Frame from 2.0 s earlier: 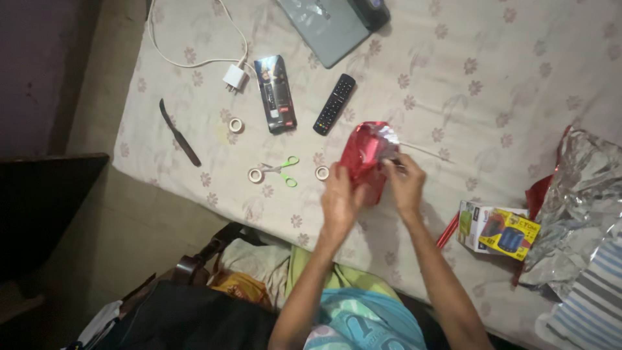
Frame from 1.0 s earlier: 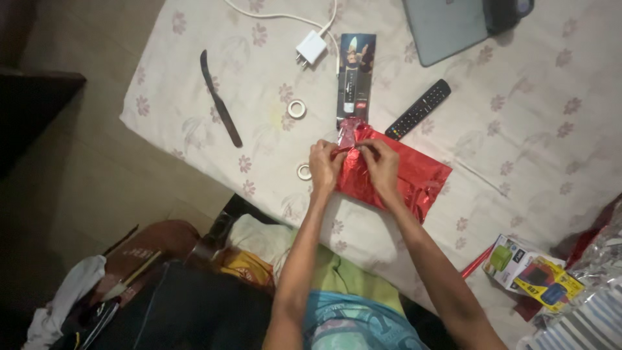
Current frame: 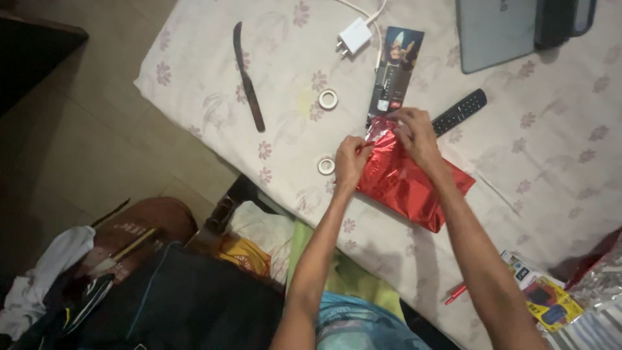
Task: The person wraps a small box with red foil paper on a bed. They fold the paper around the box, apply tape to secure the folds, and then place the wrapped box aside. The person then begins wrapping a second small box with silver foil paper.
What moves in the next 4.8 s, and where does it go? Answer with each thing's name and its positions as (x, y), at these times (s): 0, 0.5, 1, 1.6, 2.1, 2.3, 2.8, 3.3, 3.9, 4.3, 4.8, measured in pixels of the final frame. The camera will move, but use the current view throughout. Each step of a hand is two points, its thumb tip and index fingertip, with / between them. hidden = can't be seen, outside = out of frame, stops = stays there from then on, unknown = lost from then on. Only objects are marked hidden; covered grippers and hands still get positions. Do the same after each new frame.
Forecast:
red foil-wrapped box: (410, 177) (402, 174) (403, 179) (439, 221) (446, 215) stops
small roll of patterned tape: (327, 165) (327, 165) (327, 165) (327, 165) (336, 163) (343, 166) (363, 178) (365, 194) (424, 275) (448, 290) (455, 293)
dark curved knife: (247, 79) (247, 79) (247, 79) (247, 79) (247, 79) (247, 79) (247, 79) (321, 138) (454, 289) (489, 314) (489, 317)
left hand: (371, 149)/(365, 146) (338, 161)/(336, 153) (392, 209)/(382, 191) (418, 220)/(405, 200) (331, 159)/(329, 154) (337, 163)/(334, 159) (272, 110)/(249, 96) (321, 158)/(313, 145) (440, 332)/(405, 284) (457, 348)/(419, 305) (462, 345)/(416, 307)
right hand: (399, 128)/(395, 116) (376, 122)/(380, 110) (428, 169)/(433, 149) (454, 233)/(459, 219) (367, 171)/(365, 161) (349, 171)/(345, 168) (360, 189)/(363, 184) (365, 209)/(366, 201) (412, 279)/(420, 270) (434, 288)/(440, 274) (441, 289)/(447, 274)

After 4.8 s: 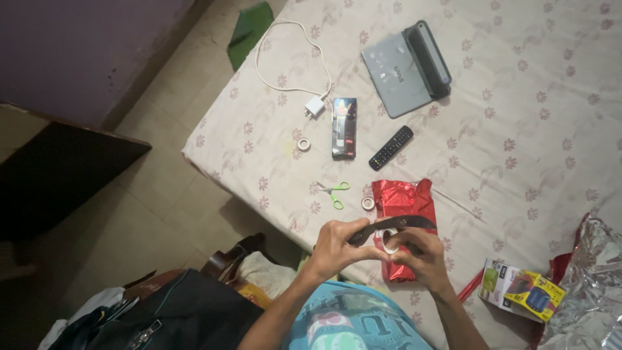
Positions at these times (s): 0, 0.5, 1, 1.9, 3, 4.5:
small roll of patterned tape: (387, 240) (389, 234) (390, 237) (392, 242) (377, 223) (363, 210)
dark curved knife: (387, 224) (390, 214) (395, 217) (392, 222) (366, 202) (306, 187)
left hand: (386, 257)/(357, 243) (390, 251)/(370, 230) (390, 252)/(376, 234) (381, 233)/(386, 223) (362, 209)/(357, 229) (305, 183)/(306, 200)
right hand: (390, 256)/(393, 245) (389, 249)/(391, 242) (394, 253)/(396, 229) (394, 251)/(395, 240) (380, 233)/(376, 222) (360, 209)/(362, 207)

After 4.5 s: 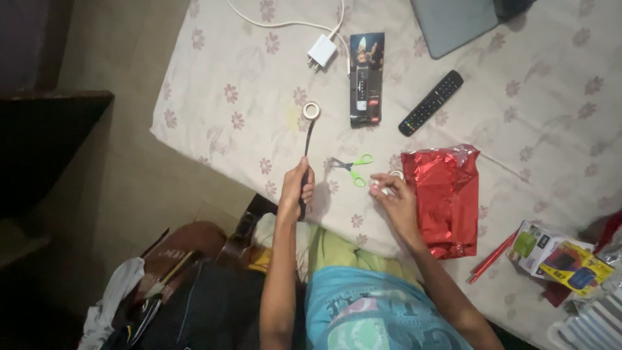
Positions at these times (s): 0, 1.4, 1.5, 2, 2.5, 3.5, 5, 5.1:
red foil-wrapped box: (443, 201) (443, 201) (443, 201) (454, 216) (457, 213) (455, 209) stops
small roll of patterned tape: (377, 187) (394, 220) (386, 205) (356, 192) stops
left hand: (303, 161)/(307, 182) (385, 194)/(382, 190) (377, 190)/(375, 181) (331, 190)/(323, 181) (435, 181)/(419, 166) (459, 167)/(454, 161) (447, 153)/(437, 159) (443, 158)/(430, 162)
right hand: (374, 192)/(377, 188) (401, 211)/(394, 208) (398, 208)/(394, 202) (491, 198)/(489, 193) (471, 176)/(475, 169) (465, 191)/(474, 178) (452, 182)/(461, 164) (452, 179)/(459, 164)

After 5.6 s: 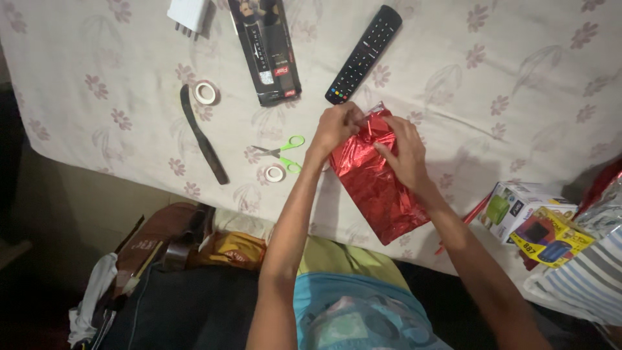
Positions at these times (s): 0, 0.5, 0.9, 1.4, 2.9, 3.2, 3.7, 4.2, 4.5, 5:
red foil-wrapped box: (380, 178) (380, 180) (385, 183) stops
left hand: (356, 129)/(358, 117) (362, 128)/(363, 109) (358, 119)/(364, 105) (328, 174)/(313, 163) (335, 145)/(335, 148) (354, 152)/(339, 150) (345, 149)/(339, 144) (348, 151)/(345, 145) (355, 161)/(354, 152) (363, 176)/(355, 150)
right hand: (376, 144)/(386, 117) (369, 140)/(385, 112) (372, 154)/(380, 131) (377, 154)/(382, 134) (377, 152)/(383, 131) (380, 143)/(381, 132) (376, 153)/(369, 144) (386, 176)/(370, 152) stops

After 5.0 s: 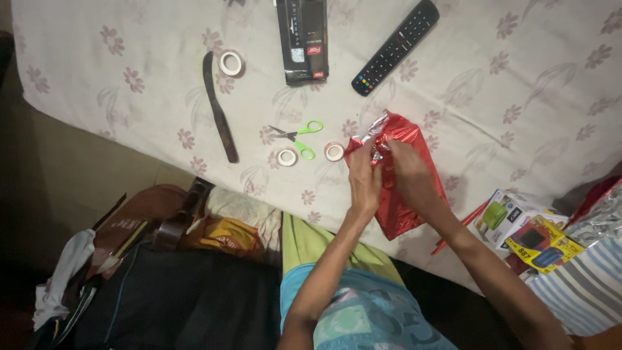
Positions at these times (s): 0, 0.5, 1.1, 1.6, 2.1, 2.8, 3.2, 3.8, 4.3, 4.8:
left hand: (375, 166)/(372, 138) (365, 151)/(355, 128) (385, 121)/(374, 128) (379, 131)/(371, 122) (372, 129)/(367, 122) (380, 131)/(381, 110) (368, 131)/(373, 124) (335, 152)/(336, 136) (345, 147)/(339, 150) (354, 150)/(358, 144)
right hand: (392, 168)/(388, 140) (402, 129)/(406, 120) (386, 130)/(389, 122) (386, 129)/(390, 123) (390, 130)/(398, 115) (383, 132)/(384, 122) (389, 142)/(385, 123) (381, 153)/(368, 143) stops

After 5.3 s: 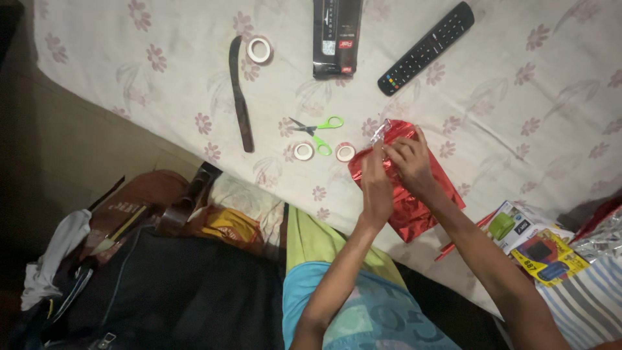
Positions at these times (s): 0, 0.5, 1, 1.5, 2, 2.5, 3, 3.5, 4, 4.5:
red foil-wrapped box: (407, 181) (409, 178) (410, 181) (413, 183) (410, 186) (414, 187) (414, 190) (411, 191) stops
left hand: (382, 173)/(378, 141) (361, 140)/(359, 130) (374, 124)/(376, 125) (381, 145)/(386, 138) (387, 169)/(394, 146) (382, 165)/(382, 151) (369, 178)/(376, 163) (373, 190)/(378, 168) (372, 187)/(379, 164) (394, 172)/(384, 153)
right hand: (393, 157)/(386, 147) (394, 162)/(382, 152) (393, 163)/(381, 155) (395, 166)/(386, 155) (409, 162)/(396, 142) (411, 163)/(403, 145) (412, 161)/(405, 143) (414, 168)/(409, 148) (404, 161)/(407, 146) (404, 159)/(408, 141)

